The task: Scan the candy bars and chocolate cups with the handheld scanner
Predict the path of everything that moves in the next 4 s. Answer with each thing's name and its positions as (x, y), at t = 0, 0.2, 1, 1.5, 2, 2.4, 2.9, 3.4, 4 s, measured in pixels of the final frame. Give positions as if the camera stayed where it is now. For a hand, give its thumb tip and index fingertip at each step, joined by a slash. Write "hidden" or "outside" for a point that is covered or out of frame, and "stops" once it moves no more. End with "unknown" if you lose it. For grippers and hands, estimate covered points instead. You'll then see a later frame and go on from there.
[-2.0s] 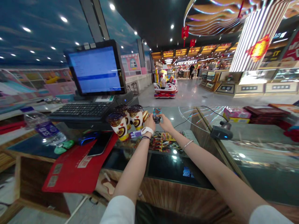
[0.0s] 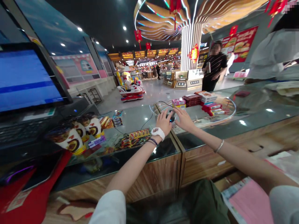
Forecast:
red candy stick pack: (213, 106) (213, 106) (213, 106) (213, 101) (214, 101) (214, 99) (195, 101) (167, 105) (152, 111)
left hand: (170, 123)/(172, 112) (185, 122)/(188, 112) (209, 112)/(210, 105) (209, 110)/(208, 104) (209, 110)/(208, 104) (206, 110)/(207, 100) (187, 111)/(187, 99) (160, 114)/(160, 103) (147, 115)/(146, 108)
right hand: (176, 121)/(172, 109) (192, 120)/(189, 108) (221, 110)/(219, 102) (217, 107)/(216, 101) (217, 107)/(215, 101) (217, 106)/(215, 99) (200, 105)/(197, 100) (172, 107)/(170, 102) (158, 112)/(155, 107)

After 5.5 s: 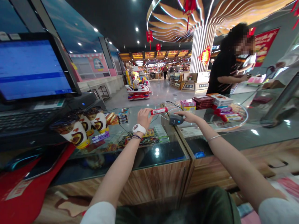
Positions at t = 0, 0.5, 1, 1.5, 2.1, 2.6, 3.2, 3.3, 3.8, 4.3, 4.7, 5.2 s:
black handheld barcode scanner: (176, 119) (174, 117) (172, 108) (167, 115) (167, 115) (168, 114) (178, 117) (178, 118) stops
red candy stick pack: (159, 111) (158, 111) (156, 111) (153, 112) (153, 113) (153, 113) (155, 112) (155, 112) (156, 113) (156, 112) (141, 114) (123, 122)
left hand: (154, 115)/(154, 111) (153, 115)/(153, 111) (151, 115)/(150, 111) (148, 116)/(148, 113) (148, 116)/(148, 113) (149, 116)/(149, 113) (150, 116)/(150, 113) (150, 116)/(150, 113) (150, 116)/(151, 113) (151, 115)/(151, 111) (136, 119)/(135, 114) (117, 127)/(118, 122)
right hand: (183, 119)/(173, 115) (180, 119)/(172, 116) (174, 117)/(169, 107) (172, 122)/(168, 117) (172, 122)/(169, 117) (172, 122)/(168, 112) (181, 119)/(175, 117) (182, 119)/(175, 117) (184, 117)/(174, 115) (168, 117)/(160, 110) (152, 122)/(145, 113) (131, 128)/(125, 120)

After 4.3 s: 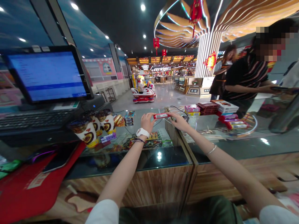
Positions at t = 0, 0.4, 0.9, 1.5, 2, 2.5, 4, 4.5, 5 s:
red candy stick pack: (161, 116) (147, 118) (129, 124) (129, 130) (130, 129) (128, 127) (125, 124) stops
left hand: (156, 119)/(156, 115) (141, 122)/(141, 117) (123, 128)/(125, 124) (120, 136)/(124, 130) (126, 136)/(128, 130) (125, 135)/(126, 129) (201, 132)/(203, 124) (224, 130)/(225, 124) (226, 129)/(229, 125)
right hand: (172, 121)/(165, 114) (157, 126)/(151, 116) (137, 130)/(131, 123) (133, 138)/(129, 130) (132, 137)/(130, 129) (132, 136)/(130, 129) (214, 130)/(211, 120) (242, 128)/(241, 120) (240, 129)/(238, 120)

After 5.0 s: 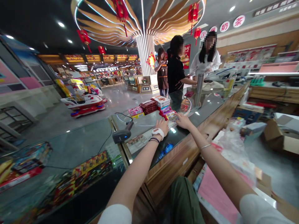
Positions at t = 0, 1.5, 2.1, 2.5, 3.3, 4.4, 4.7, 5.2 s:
black handheld barcode scanner: (122, 135) (122, 135) (122, 135) (122, 135) (122, 135) (125, 139) (116, 133) (112, 132)
yellow candy stick pack: (172, 117) (129, 118) (96, 132) (98, 137) (96, 140) (95, 141) (93, 141) (89, 141)
left hand: (167, 125)/(169, 120) (124, 135)/(127, 123) (88, 148)/(91, 136) (90, 147)/(89, 137) (91, 147)/(91, 141) (87, 148)/(87, 142) (87, 148)/(86, 142) (84, 148)/(83, 143)
right hand: (176, 121)/(174, 114) (139, 121)/(135, 112) (107, 130)/(103, 124) (106, 135)/(103, 132) (107, 141)/(98, 133) (131, 138)/(121, 139) (121, 137)/(115, 132) (117, 139)/(113, 134)

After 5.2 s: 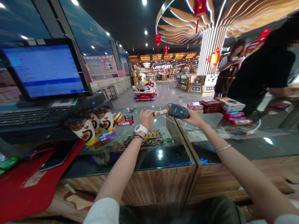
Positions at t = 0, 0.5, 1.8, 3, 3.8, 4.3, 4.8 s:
black handheld barcode scanner: (178, 111) (173, 117) (177, 119) (181, 122) stops
yellow candy stick pack: (160, 113) (157, 114) (158, 113) (161, 114) (141, 116) (125, 122) (125, 126)
left hand: (155, 116)/(156, 112) (152, 118)/(153, 114) (152, 117)/(153, 113) (155, 118)/(156, 114) (134, 119)/(132, 114) (118, 126)/(118, 122) (119, 132)/(121, 128)
right hand: (180, 119)/(177, 114) (177, 123)/(175, 117) (182, 122)/(175, 117) (187, 117)/(179, 113) (153, 125)/(145, 116) (133, 132)/(127, 125) (131, 137)/(128, 129)

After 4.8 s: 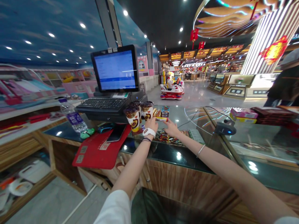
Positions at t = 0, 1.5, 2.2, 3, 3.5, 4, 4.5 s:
left hand: (156, 123)/(157, 120) (159, 126)/(160, 121) (196, 129)/(197, 120) (282, 143)/(288, 135) outside outside outside
right hand: (165, 130)/(162, 122) (166, 131)/(164, 121) (209, 131)/(205, 118) outside outside outside outside

